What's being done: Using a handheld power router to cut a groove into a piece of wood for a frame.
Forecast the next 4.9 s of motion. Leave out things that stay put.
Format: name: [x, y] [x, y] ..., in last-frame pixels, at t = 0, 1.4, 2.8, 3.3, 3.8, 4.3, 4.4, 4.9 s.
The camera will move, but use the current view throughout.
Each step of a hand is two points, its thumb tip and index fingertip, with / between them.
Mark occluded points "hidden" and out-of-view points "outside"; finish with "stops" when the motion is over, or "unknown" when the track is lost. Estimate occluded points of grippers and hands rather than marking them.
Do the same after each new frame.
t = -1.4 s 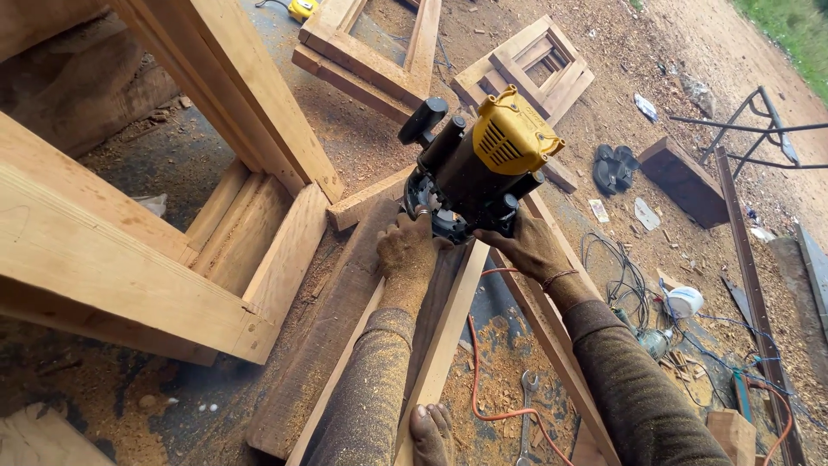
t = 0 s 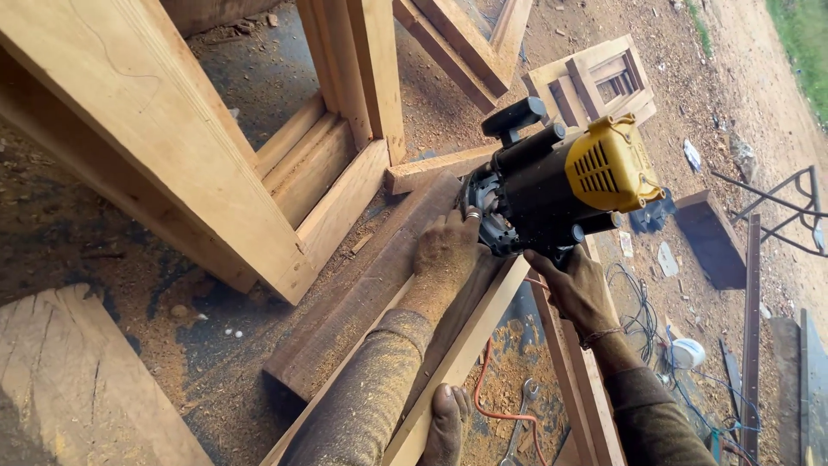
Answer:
yellow and black power router: [550, 189] [570, 172] [570, 164] [573, 161] [578, 159] [568, 157] stops
left hand: [489, 251]/[473, 210] [501, 231]/[485, 196] [494, 211]/[492, 188] [505, 213]/[502, 195] [500, 206]/[502, 193] [500, 210]/[498, 192] [497, 209]/[497, 188] [495, 204]/[489, 178]
right hand: [531, 253]/[553, 265] [546, 240]/[566, 238] [544, 232]/[569, 232] [557, 228]/[578, 222] [567, 233]/[586, 233] [564, 230]/[579, 220] [567, 229]/[575, 217] [551, 224]/[572, 211]

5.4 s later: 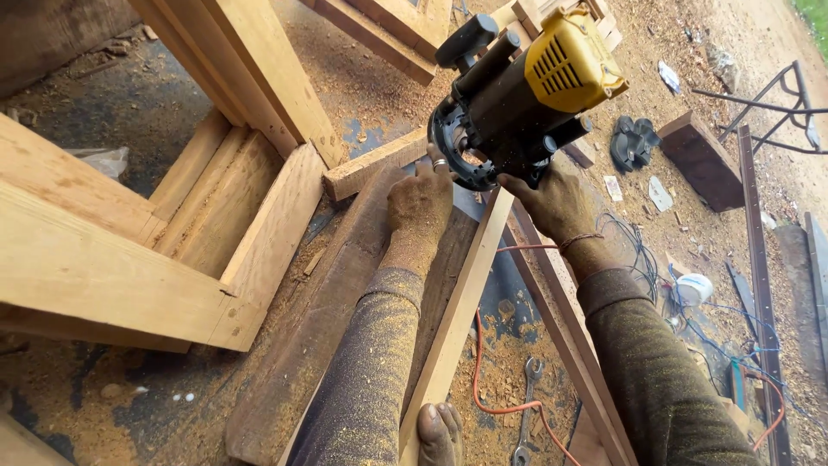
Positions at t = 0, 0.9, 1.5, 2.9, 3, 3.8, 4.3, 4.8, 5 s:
yellow and black power router: [520, 104] [517, 102] [513, 102] [506, 111] [497, 115] [482, 162] [491, 134] stops
left hand: [452, 177]/[426, 153] [439, 198]/[431, 189] [438, 201]/[431, 193] [441, 210]/[429, 197] [433, 208]/[421, 199] [417, 263]/[403, 217] [406, 252]/[401, 210] [400, 257]/[404, 217] [405, 247]/[403, 225]
right hand: [498, 183]/[523, 173] [477, 165]/[505, 194] [482, 160]/[504, 198] [484, 180]/[499, 183] [479, 189]/[497, 198] [453, 230]/[471, 245] [467, 201]/[495, 223] [470, 197]/[517, 199] [477, 224]/[518, 203]

